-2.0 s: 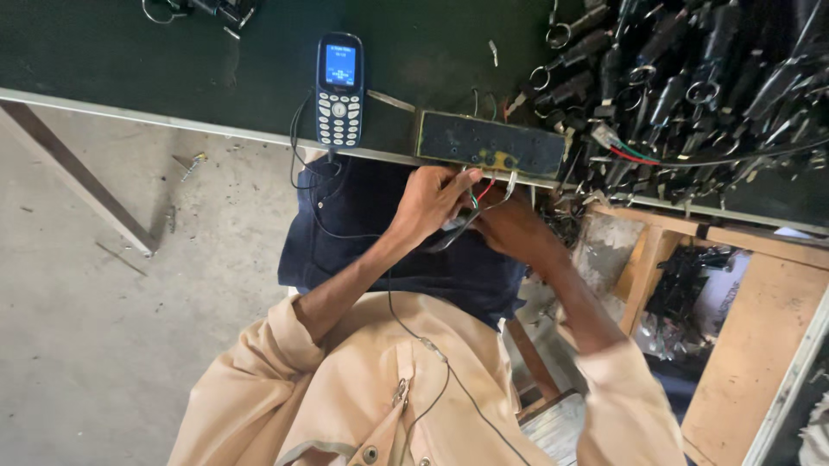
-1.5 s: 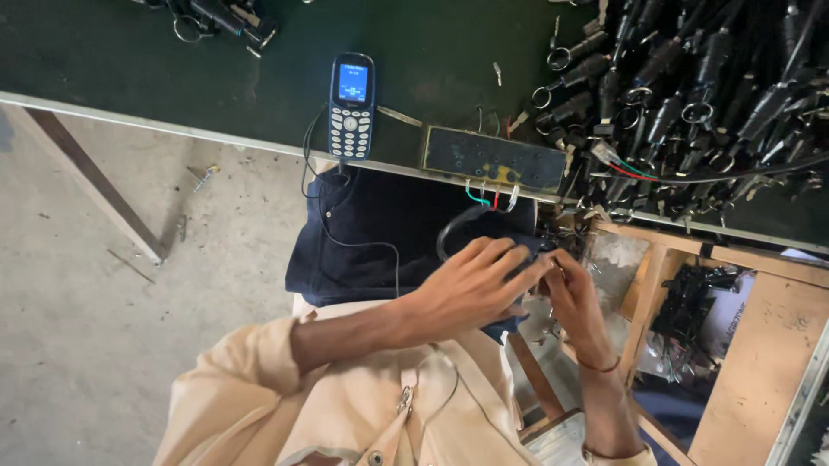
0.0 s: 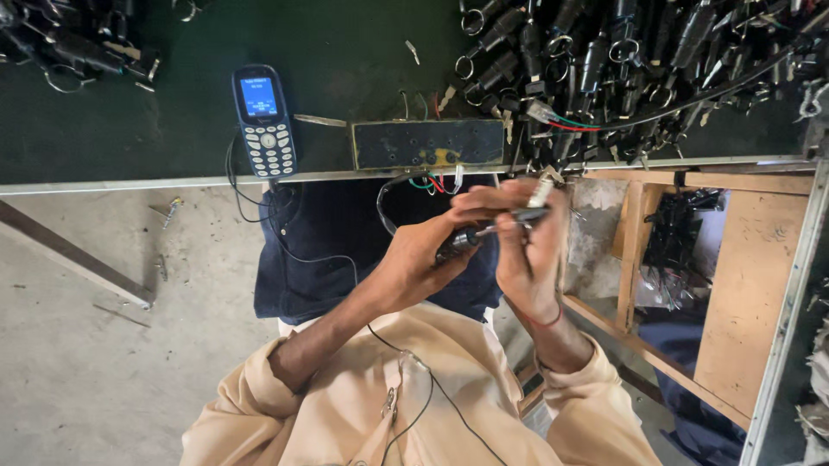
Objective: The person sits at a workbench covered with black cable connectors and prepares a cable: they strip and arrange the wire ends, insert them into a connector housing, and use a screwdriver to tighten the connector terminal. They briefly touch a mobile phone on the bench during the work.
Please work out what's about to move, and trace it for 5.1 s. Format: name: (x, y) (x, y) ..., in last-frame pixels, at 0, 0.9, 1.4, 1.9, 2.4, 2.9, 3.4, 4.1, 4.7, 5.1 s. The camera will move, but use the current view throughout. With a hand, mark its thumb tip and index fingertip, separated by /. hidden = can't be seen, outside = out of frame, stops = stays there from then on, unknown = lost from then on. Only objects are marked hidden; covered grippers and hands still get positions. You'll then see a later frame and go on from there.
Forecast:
black ignition switch with cable: (421, 236) (481, 314) outside outside stops
blue keypad mobile phone: (264, 122) (264, 122) (264, 122) (264, 122) (264, 122) (264, 122) (292, 75) (352, 93) (361, 108) (361, 108)
left hand: (467, 260)/(474, 224) (523, 363)/(537, 321) outside (353, 291)/(387, 245) (219, 353)/(227, 271) (217, 215)/(199, 163) (321, 126)/(285, 64) (389, 145)/(321, 71) (376, 160)/(299, 118) (216, 190)/(183, 129)
right hand: (505, 214)/(512, 187) (626, 197)/(593, 118) (700, 82)/(687, 50) (558, 94)/(536, 87) outside/(521, 3) (603, 30)/(583, 32) (564, 134)/(552, 128) (396, 97)/(394, 81) (431, 70)/(436, 59) (579, 45)/(531, 36)

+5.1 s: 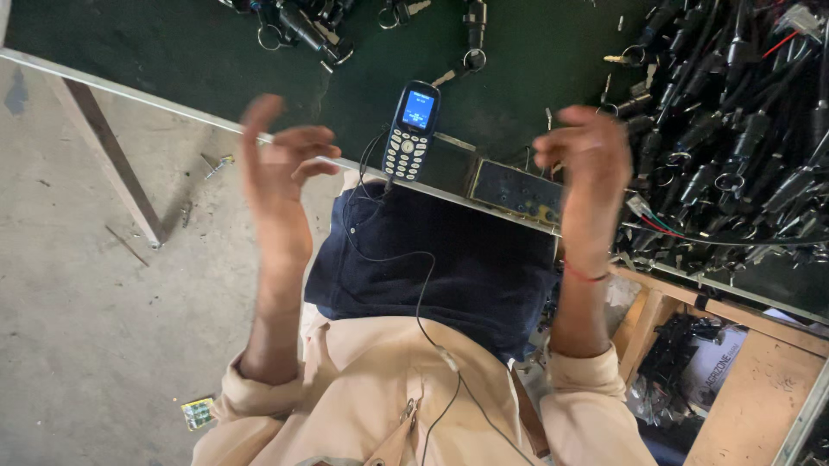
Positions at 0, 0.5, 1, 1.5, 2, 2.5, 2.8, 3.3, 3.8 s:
blue keypad mobile phone: (411, 132) (411, 132) (411, 132) (403, 154) (408, 154) (417, 149) (409, 156) stops
left hand: (285, 150)/(275, 98) (352, 184)/(338, 145) (412, 210)/(383, 154) (414, 197)/(379, 137) (421, 194)/(379, 140) (433, 193)/(383, 140) (377, 176)/(346, 142) (379, 213)/(375, 203) (339, 154)/(325, 129)
right hand: (591, 137)/(558, 120) (424, 196)/(434, 159) (431, 202)/(442, 159) (441, 172)/(445, 143) (438, 145)/(442, 139) (448, 145)/(455, 120) (523, 149)/(530, 134) (498, 258)/(498, 243) (444, 208)/(453, 182)

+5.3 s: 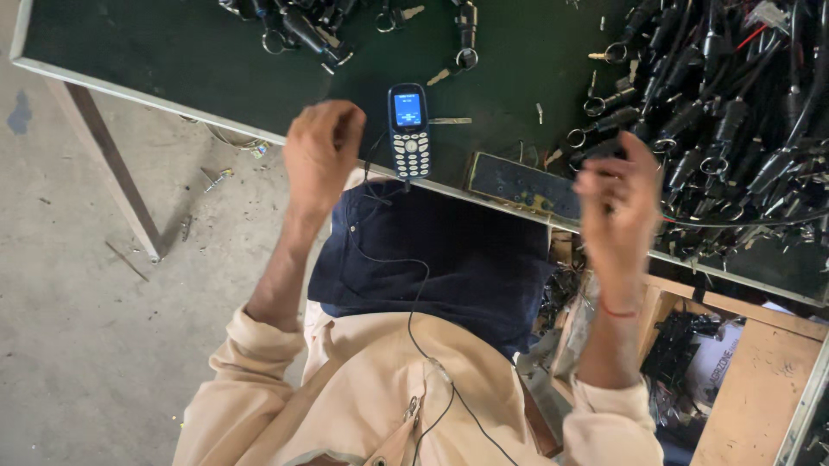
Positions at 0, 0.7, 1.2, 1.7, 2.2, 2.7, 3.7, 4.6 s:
black ignition switch with cable: (732, 224) (732, 224) (732, 224) (732, 224) (720, 196) (710, 175) (474, 216) (454, 219)
left hand: (359, 115)/(354, 114) (290, 95)/(287, 110) (276, 62)/(267, 79) (308, 102)/(310, 99) (449, 222)/(464, 214) (454, 243)/(470, 228) (463, 217)/(470, 223) (452, 214)/(452, 219)
right hand: (586, 171)/(626, 133) (693, 245)/(711, 236) outside unknown

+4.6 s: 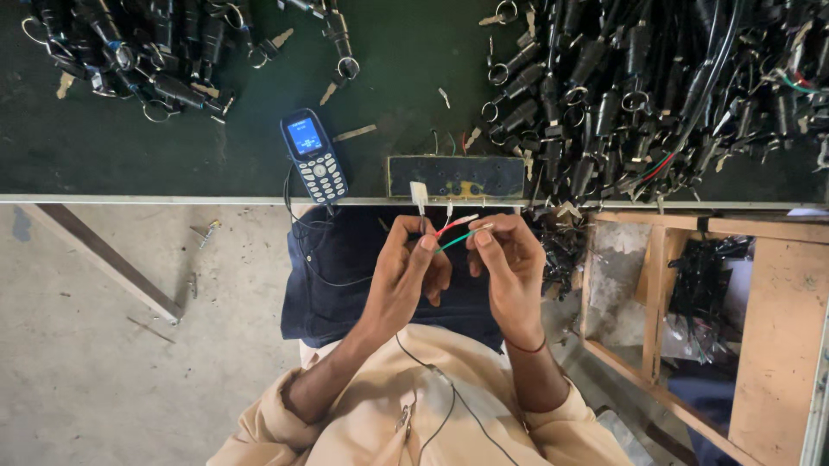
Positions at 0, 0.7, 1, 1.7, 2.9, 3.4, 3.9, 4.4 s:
black ignition switch with cable: (425, 252) (440, 278) (426, 275) (439, 289) (465, 299) (471, 315) (497, 314) (483, 328)
left hand: (430, 236)/(433, 238) (445, 266)/(454, 288) (426, 261)/(445, 287) (435, 268)/(452, 288) (471, 288)/(474, 300) (492, 310)/(491, 312) (491, 299)/(493, 308) (478, 305)/(476, 305)
right hand: (482, 232)/(476, 227) (459, 251)/(452, 228) (469, 259)/(462, 240) (497, 262)/(479, 239) (505, 281)/(492, 277) (504, 274)/(501, 257) (522, 316)/(519, 305) (536, 332)/(530, 320)

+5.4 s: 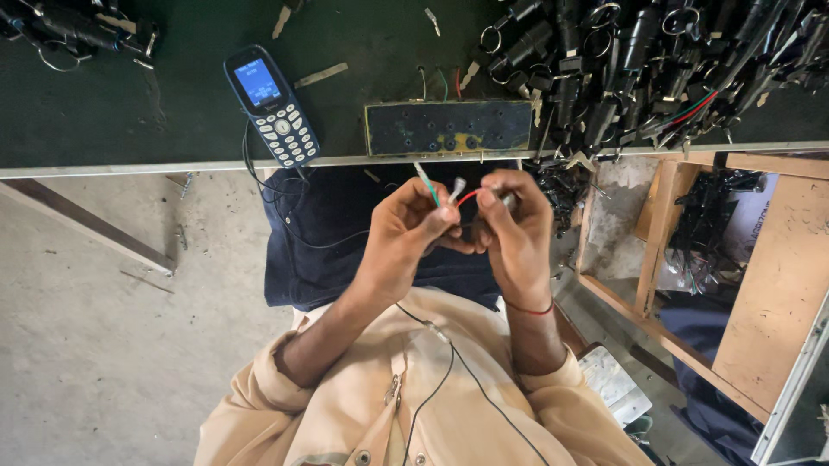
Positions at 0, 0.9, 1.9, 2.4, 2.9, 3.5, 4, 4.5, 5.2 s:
black ignition switch with cable: (451, 227) (443, 244) (432, 242) (432, 240) (443, 241) (436, 234) (439, 231) (426, 229) (416, 227)
left hand: (451, 211)/(450, 208) (445, 200)/(445, 202) (441, 186)/(441, 187) (438, 178)/(437, 181) (438, 189)/(428, 192) (431, 171)/(427, 180) (416, 168)/(414, 185) (418, 157)/(419, 178) (404, 137)/(412, 152)
right hand: (485, 199)/(488, 189) (474, 194)/(461, 197) (465, 186)/(453, 189) (455, 179)/(447, 180) (455, 177)/(447, 177) (454, 170)/(447, 170) (451, 164)/(446, 167) (440, 183)/(422, 169) (476, 219)/(474, 206)

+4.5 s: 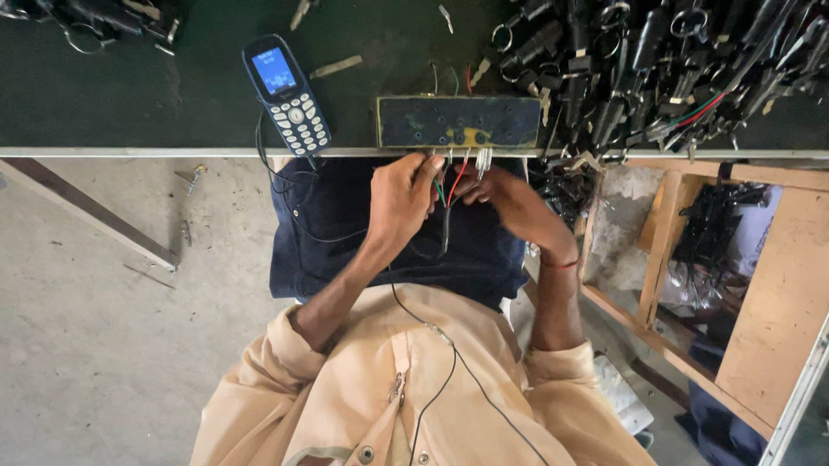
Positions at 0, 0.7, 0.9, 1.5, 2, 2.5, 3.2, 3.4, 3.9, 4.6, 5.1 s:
black ignition switch with cable: (446, 230) (435, 229) (455, 209) (437, 199) (450, 174) (443, 167) (456, 172) (460, 180) (466, 179) (465, 170) (464, 169)
keys on a ring: hidden hidden hidden (528, 219) (768, 171) (564, 137) (552, 172) (536, 178) (535, 176) (535, 164) (538, 162)
left hand: (439, 159)/(439, 180) (427, 138)/(434, 153) (460, 244)/(481, 218) (506, 230)/(492, 212) (499, 206)/(495, 173) (480, 196)/(476, 151) (486, 203)/(486, 165) (488, 208)/(487, 175) (495, 210)/(503, 168) (494, 197)/(496, 162) (493, 195)/(495, 161)
right hand: (461, 185)/(443, 171) (496, 222)/(494, 209) (512, 230)/(495, 240) (518, 227)/(508, 222) (707, 173)/(700, 163) (556, 137)/(561, 103) (553, 161)/(557, 150) (530, 167)/(531, 155) (523, 173)/(525, 155) (521, 160)/(526, 137) (517, 160)/(522, 138)

